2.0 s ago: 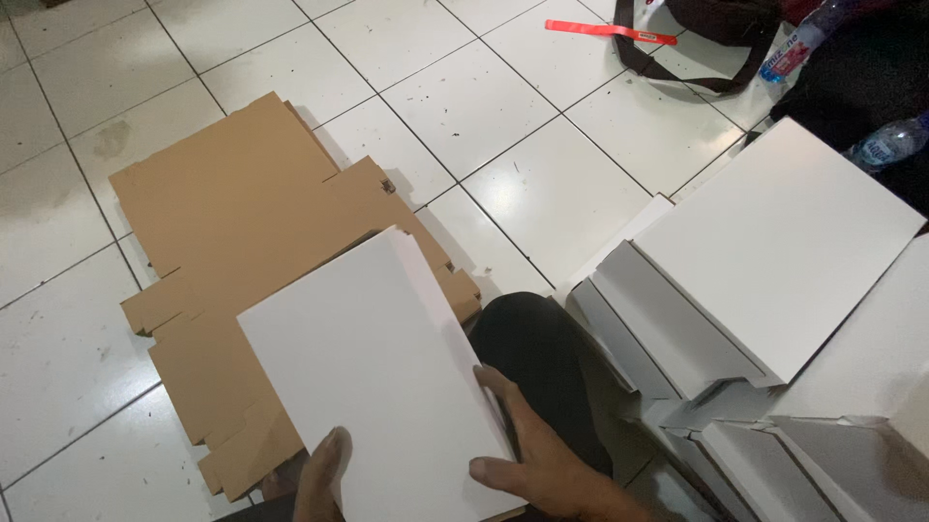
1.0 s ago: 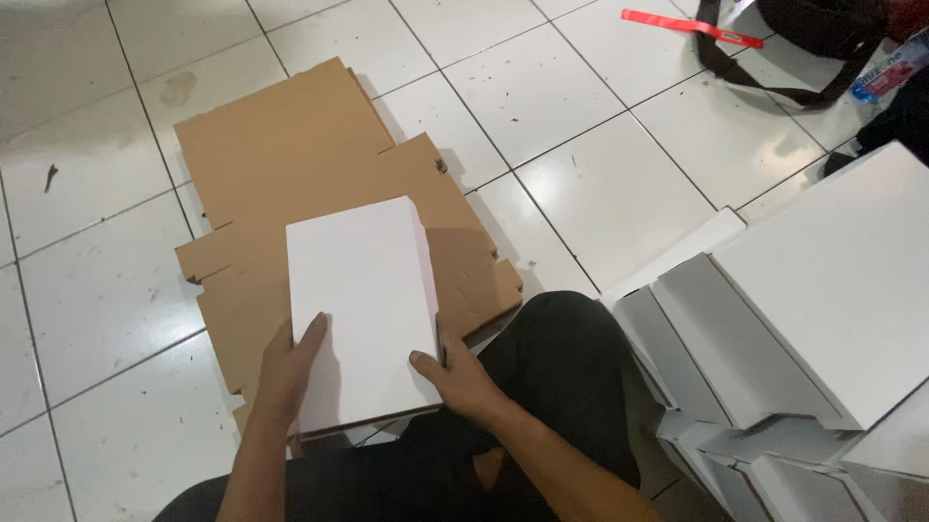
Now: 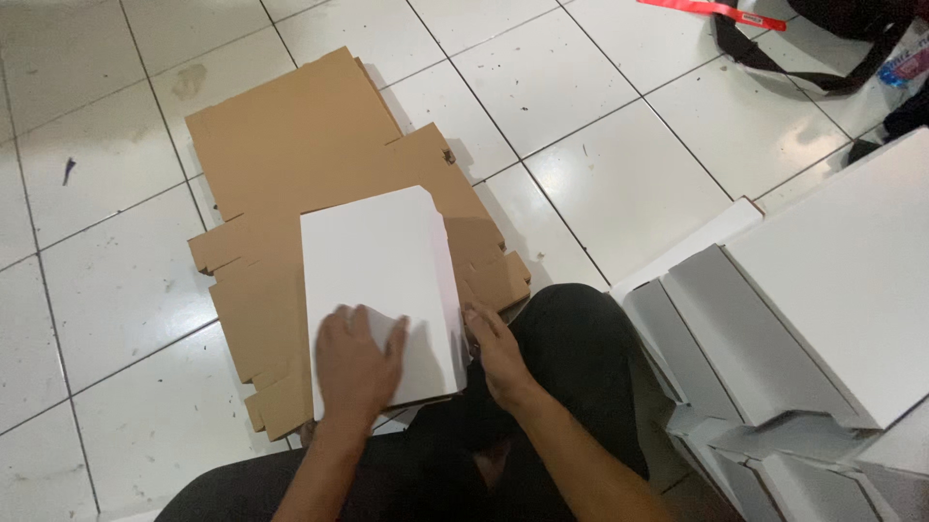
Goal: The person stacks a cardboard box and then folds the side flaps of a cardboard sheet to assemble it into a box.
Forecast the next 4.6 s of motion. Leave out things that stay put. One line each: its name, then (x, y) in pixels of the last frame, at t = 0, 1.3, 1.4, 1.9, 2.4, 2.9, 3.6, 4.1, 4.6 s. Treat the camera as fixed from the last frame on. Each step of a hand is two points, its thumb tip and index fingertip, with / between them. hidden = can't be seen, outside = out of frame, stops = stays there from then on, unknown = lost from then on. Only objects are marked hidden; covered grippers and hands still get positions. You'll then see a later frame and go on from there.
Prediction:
white cardboard box: (380, 299) (347, 286) (343, 285) (341, 282) (348, 285) (346, 285) (341, 284) (326, 273) (325, 270)
left hand: (400, 322)/(358, 308) (392, 368)/(316, 314) (375, 362)/(294, 318) (377, 389)/(317, 323) (387, 385)/(325, 325) (387, 383)/(323, 324) (379, 380)/(321, 321) (324, 376)/(297, 312) (331, 373)/(225, 336)
right hand: (467, 308)/(459, 306) (438, 302)/(429, 288) (427, 299)/(426, 283) (406, 312)/(408, 291) (407, 324)/(424, 295) (397, 345)/(424, 293) (402, 337)/(416, 298) (346, 332)/(394, 284) (351, 340)/(402, 303)

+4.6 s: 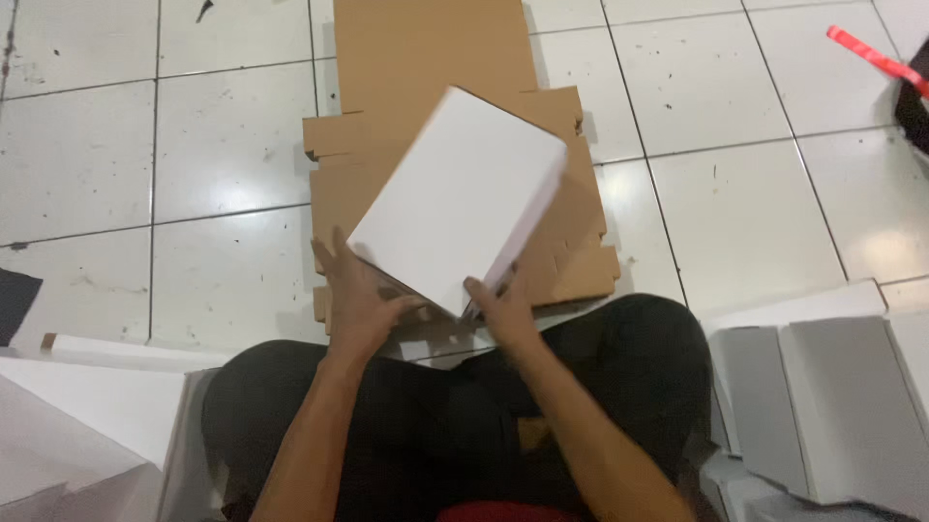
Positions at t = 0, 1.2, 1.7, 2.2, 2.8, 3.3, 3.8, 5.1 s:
white cardboard box: (457, 202) (484, 239) (482, 242) (483, 242) (483, 233) (485, 235) (488, 238) (489, 230)
left hand: (434, 300)/(347, 228) (430, 248)/(387, 218) (435, 276)/(375, 248) (451, 314)/(408, 247) (420, 308)/(413, 250) (428, 311)/(412, 251) (447, 340)/(416, 262) (429, 286)/(401, 252)
right hand: (460, 277)/(505, 260) (563, 223)/(584, 223) (562, 214)/(578, 213) (558, 217)/(577, 220) (567, 223)/(585, 226) (591, 223)/(589, 232) (588, 299)/(619, 272) (596, 257)/(596, 240)

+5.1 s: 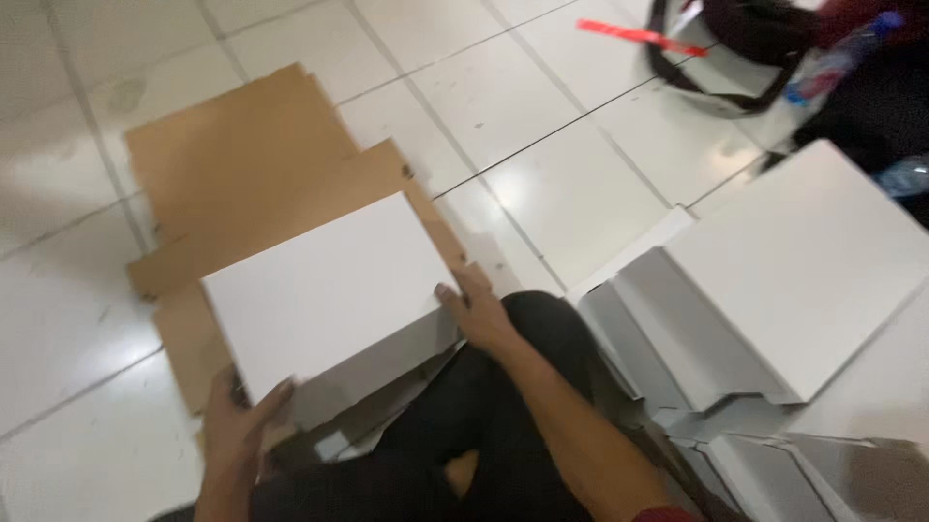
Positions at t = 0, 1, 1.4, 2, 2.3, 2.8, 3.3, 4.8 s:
white cardboard box: (334, 304) (521, 203) (769, 177) (821, 222) (829, 218) (835, 212) (841, 227) (829, 223)
left hand: (291, 385)/(255, 362) (496, 368)/(419, 297) (762, 294)/(598, 229) (849, 296)/(656, 262) (870, 326)/(671, 231) (749, 190)/(681, 142) (799, 219)/(705, 148) (776, 225)/(675, 166)
right hand: (442, 288)/(443, 270) (688, 331)/(666, 271) (755, 310)/(744, 282) (861, 365)/(797, 304) (846, 360)/(810, 314) (855, 359)/(828, 352) (844, 370)/(788, 325) (836, 386)/(753, 340)

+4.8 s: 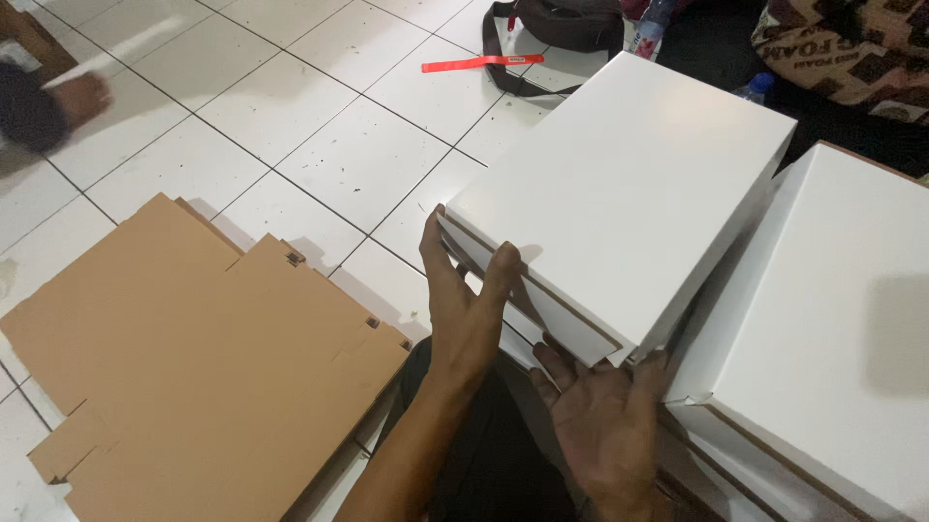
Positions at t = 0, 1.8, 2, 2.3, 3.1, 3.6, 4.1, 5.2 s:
white cardboard box: (620, 200) (567, 246) stops
brown die-cut cardboard sheet with white back: (192, 365) (192, 365) (192, 365) (192, 365) (178, 382) (178, 383) (172, 371) (179, 386)
left hand: (504, 249)/(442, 209) (445, 261)/(447, 220) (364, 303)/(380, 255) (266, 447)/(232, 428) outside/(232, 492) outside (184, 481)/(148, 483) outside
right hand: (660, 350)/(583, 332) (502, 378)/(488, 361) (439, 384)/(435, 373) (359, 366)/(367, 352) (310, 455)/(288, 416) (314, 433)/(299, 414) (259, 402)/(266, 363) (336, 396)/(353, 361)

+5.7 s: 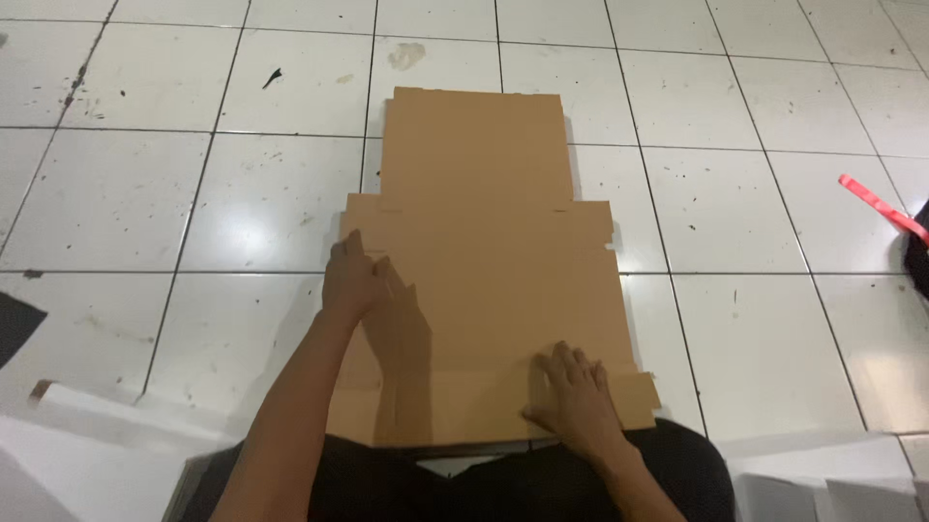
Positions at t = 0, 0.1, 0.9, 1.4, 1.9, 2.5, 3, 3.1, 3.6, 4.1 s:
brown die-cut cardboard sheet with white back: (479, 254) (477, 254) (478, 250) (499, 319) (477, 282) (475, 259) (484, 253) (486, 249) (481, 244) (482, 253)
left hand: (384, 258)/(354, 233) (386, 231)/(360, 209) (401, 182)/(400, 153) (409, 337)/(408, 347) (387, 215)/(376, 199) (372, 345)/(335, 336) (380, 330)/(354, 305) (387, 329)/(370, 308) (452, 345)/(428, 299) (356, 332)/(329, 327)
right hand: (526, 415)/(538, 362) (526, 415)/(538, 360) (520, 404)/(531, 347) (522, 410)/(533, 399) (521, 402)/(532, 352) (567, 361)/(581, 339) (593, 340)/(635, 327) (594, 338)/(637, 330) (524, 353)/(531, 330) (626, 357)/(628, 348)

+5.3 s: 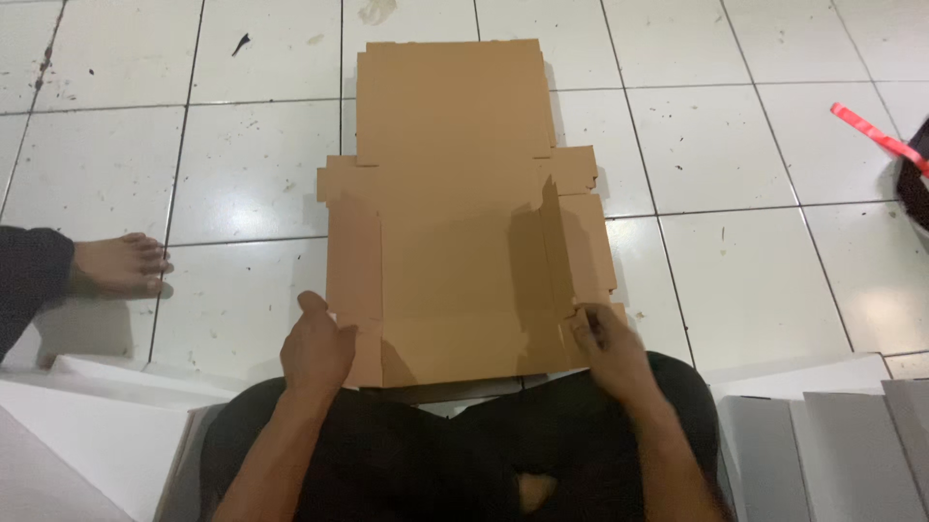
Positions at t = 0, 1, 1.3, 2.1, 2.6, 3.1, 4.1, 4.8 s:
left hand: (346, 326)/(322, 310) (366, 318)/(337, 300) (392, 349)/(361, 295) (431, 361)/(418, 308) (416, 321)/(391, 266) (529, 320)/(565, 298) (521, 313)/(538, 299) (527, 310)/(542, 296)
right hand: (573, 320)/(579, 306) (585, 298)/(581, 299) (567, 331)/(571, 309) (576, 327)/(586, 314) (552, 309)/(558, 296) (561, 328)/(559, 320) (610, 301)/(599, 280) (590, 336)/(580, 319)

